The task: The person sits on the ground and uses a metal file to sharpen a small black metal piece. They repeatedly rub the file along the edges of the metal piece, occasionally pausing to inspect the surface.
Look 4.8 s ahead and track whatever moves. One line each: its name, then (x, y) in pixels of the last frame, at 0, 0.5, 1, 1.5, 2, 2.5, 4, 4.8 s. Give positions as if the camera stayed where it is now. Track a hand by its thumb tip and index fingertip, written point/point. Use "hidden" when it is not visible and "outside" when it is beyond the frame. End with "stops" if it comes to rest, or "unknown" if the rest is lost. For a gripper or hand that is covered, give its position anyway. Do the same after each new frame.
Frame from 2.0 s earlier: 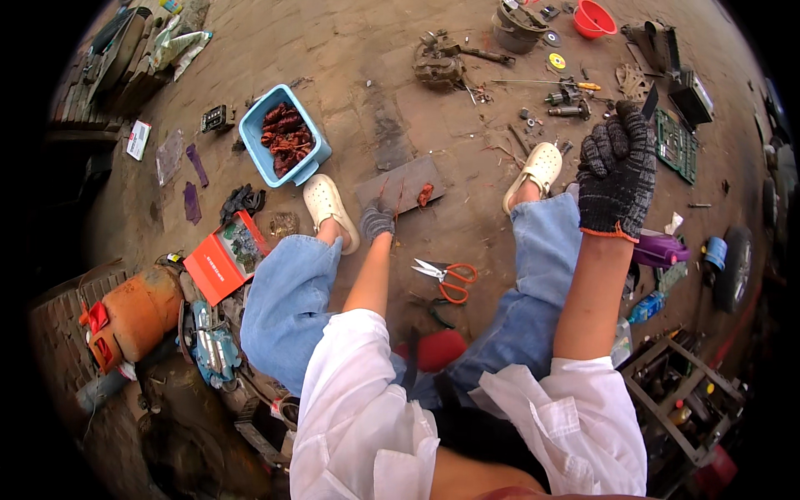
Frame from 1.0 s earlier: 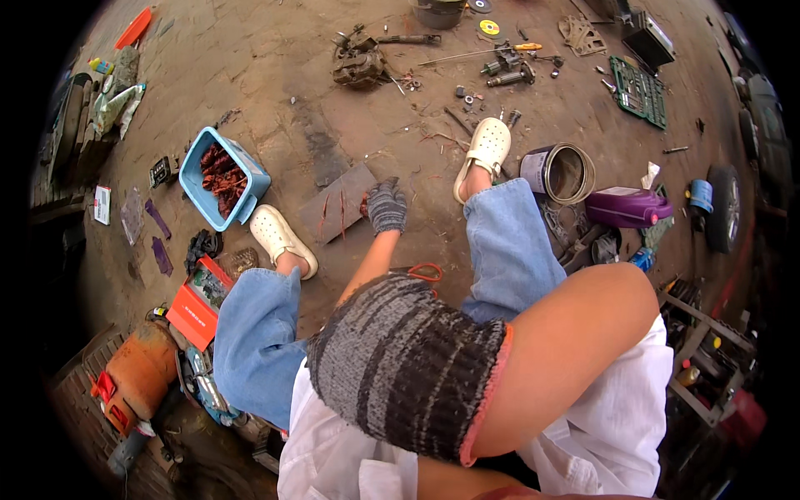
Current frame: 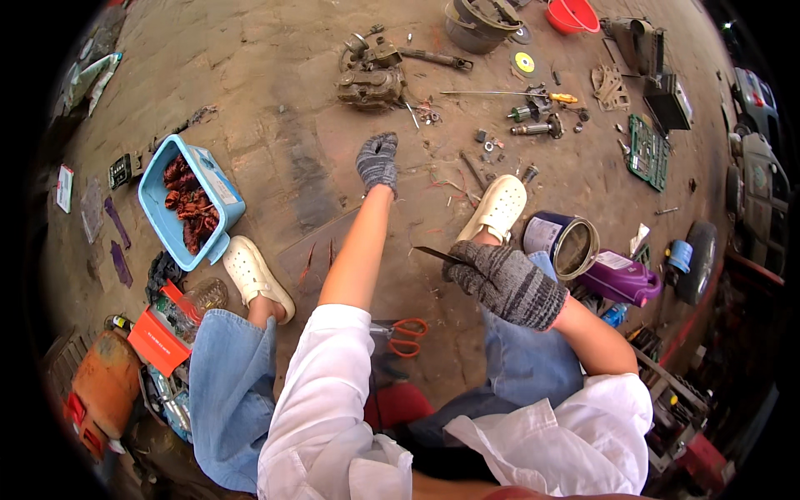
flat black metal blade: (438, 254) (555, 263) hidden (702, 389) (494, 445) (507, 490) (547, 476) hidden
thin copper wire piece: hidden (409, 295) hidden hidden hidden (370, 480) (396, 476) hidden
left hand: (393, 141)/(390, 137) (348, 302)/(358, 280) outside (343, 470)/(335, 476) (358, 486)/(320, 499) (343, 478)/(348, 481) (360, 479)/(381, 470) (281, 492)/(299, 499)
right hand: (463, 282)/(453, 265) (520, 297)/(517, 252) outside (619, 417)/(601, 392) (387, 456)/(402, 421) outside/(350, 431) (419, 493)/(427, 444) (346, 451)/(342, 438)

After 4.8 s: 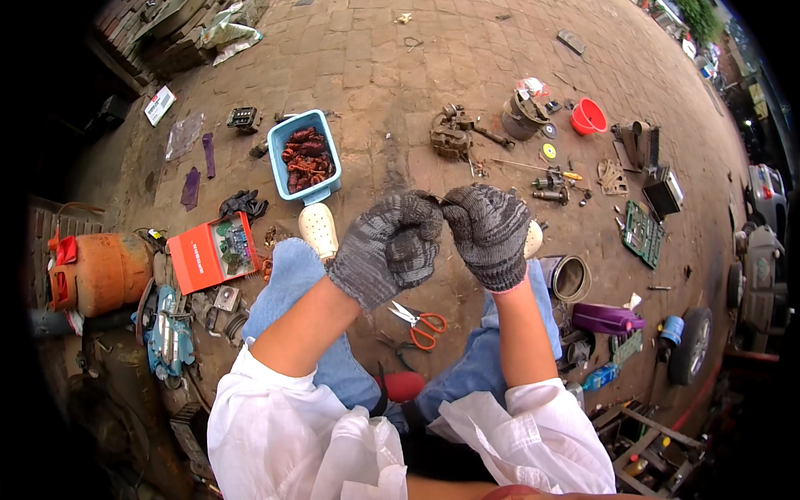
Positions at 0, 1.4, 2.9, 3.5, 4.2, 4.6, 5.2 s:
flat black metal blade: hidden (510, 157) (434, 181) (484, 164) (479, 161) (419, 196) (407, 202)
thin copper wire piece: hidden (462, 197) hidden (438, 190) (438, 189) hidden hidden
left hand: (411, 202)/(418, 211) (432, 216)/(441, 192) (407, 195)/(416, 218) (414, 200)/(429, 209) (421, 210)/(426, 194) (390, 188)/(411, 191) (390, 190)/(407, 195)
right hand: (447, 211)/(447, 204) (471, 165)/(472, 167) (435, 206)/(430, 202) (449, 182)/(451, 165) (455, 174)/(453, 173) (436, 200)/(443, 197) (426, 208)/(432, 206)

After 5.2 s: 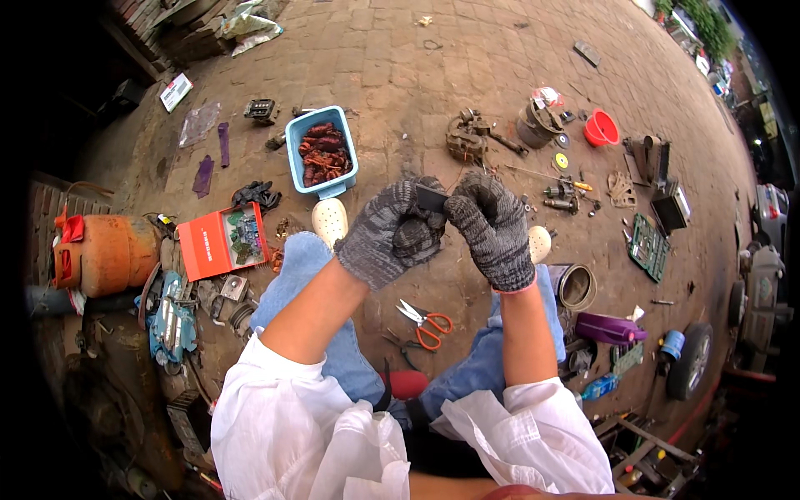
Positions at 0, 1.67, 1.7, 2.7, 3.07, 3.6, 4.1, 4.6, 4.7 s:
flat black metal blade: (432, 199) (422, 219) (424, 219) (517, 165) (527, 159) (429, 182) (447, 169) (438, 189) (457, 169)
left hand: (417, 186)/(433, 192) (406, 201)/(428, 206) (406, 203)/(429, 206) (448, 216)/(452, 195) (424, 198)/(434, 183) (411, 194)/(426, 180) (418, 195)/(445, 176) (413, 196)/(443, 179) (418, 200)/(445, 183)
right hand: (450, 206)/(455, 205) (436, 213)/(443, 215) (440, 205)/(446, 209) (475, 175)/(475, 171) (492, 161)/(480, 158) (440, 202)/(436, 187) (456, 189)/(459, 181) (446, 205)/(447, 198) (462, 190)/(465, 185)

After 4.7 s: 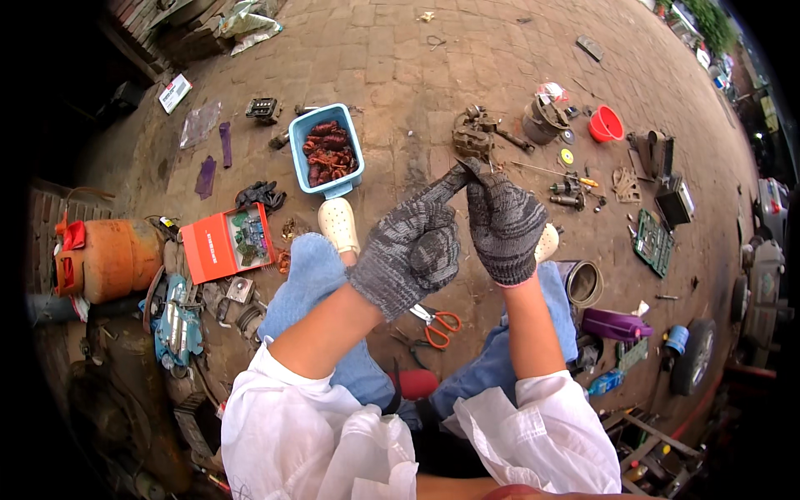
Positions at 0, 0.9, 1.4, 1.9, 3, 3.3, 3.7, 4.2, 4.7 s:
flat black metal blade: (471, 171) (539, 163) (551, 164) (553, 168) (516, 171) (558, 160) (537, 170) (514, 166) (445, 180)
thin copper wire piece: hidden (487, 197) (489, 197) (493, 181) (505, 177) (508, 176) (481, 196) (477, 189) hidden
left hand: (435, 205)/(459, 186) (458, 231)/(472, 212) (459, 224)/(463, 204) (449, 221)/(456, 197) (428, 203)/(443, 181) (445, 204)/(444, 160) (455, 215)/(464, 185) (447, 219)/(461, 194) (432, 221)/(441, 189)
right hand: (477, 192)/(480, 187) (511, 181)/(500, 180) (523, 177)/(512, 172) (522, 168)/(512, 163) (476, 182)/(477, 177) (520, 168)/(520, 166) (501, 182)/(501, 179) (490, 178)/(491, 170) (459, 201)/(456, 185)

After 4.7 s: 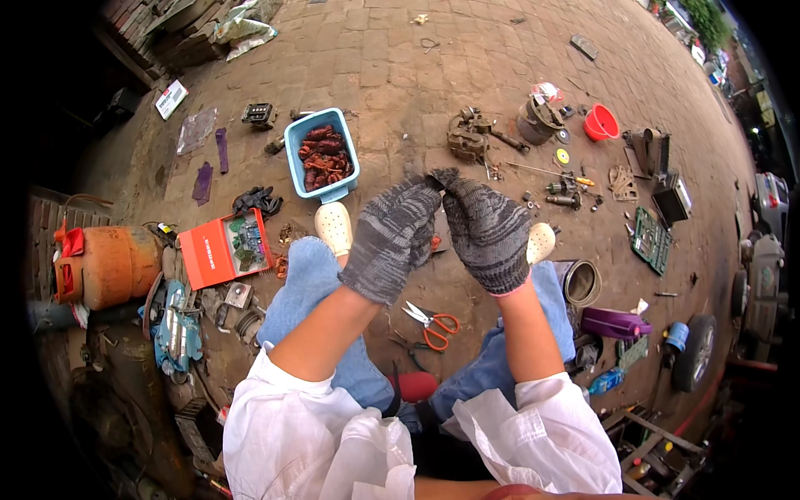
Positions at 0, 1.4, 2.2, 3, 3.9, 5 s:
flat black metal blade: (439, 182) (440, 197) (493, 163) (522, 164) hidden hidden
left hand: (426, 223)/(435, 191) (439, 228)/(445, 186) (425, 208)/(453, 189) (455, 218)/(457, 203) (432, 203)/(437, 197) (428, 199)/(435, 188)
right hand: (453, 203)/(449, 188) (447, 212)/(447, 199) (468, 182)/(474, 161) (491, 180)/(490, 177) (455, 209)/(451, 195) (468, 190)/(469, 177)

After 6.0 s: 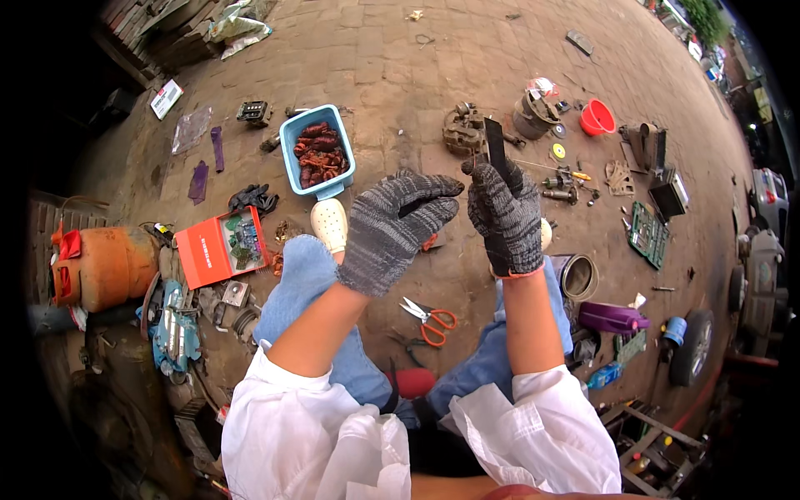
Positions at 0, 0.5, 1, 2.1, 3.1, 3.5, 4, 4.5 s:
flat black metal blade: (496, 149) (534, 141) (543, 147) (520, 159) (490, 168) (506, 179) (456, 183) (437, 188)
thin copper wire piece: (466, 186) (478, 186) hidden hidden (457, 189) (477, 191) (441, 186) hidden
left hand: (444, 214)/(451, 191) (442, 208)/(446, 196) (455, 212)/(450, 170) (442, 209)/(452, 196) (426, 221)/(441, 187) (454, 215)/(460, 190) (429, 202)/(427, 181) (433, 203)/(430, 183)
right hand: (483, 162)/(475, 163) (519, 160)/(511, 165) (522, 163)/(518, 167) (533, 170)/(506, 171) (469, 187)/(469, 176) (478, 195)/(484, 180) (469, 188)/(456, 194) (448, 199)/(442, 203)

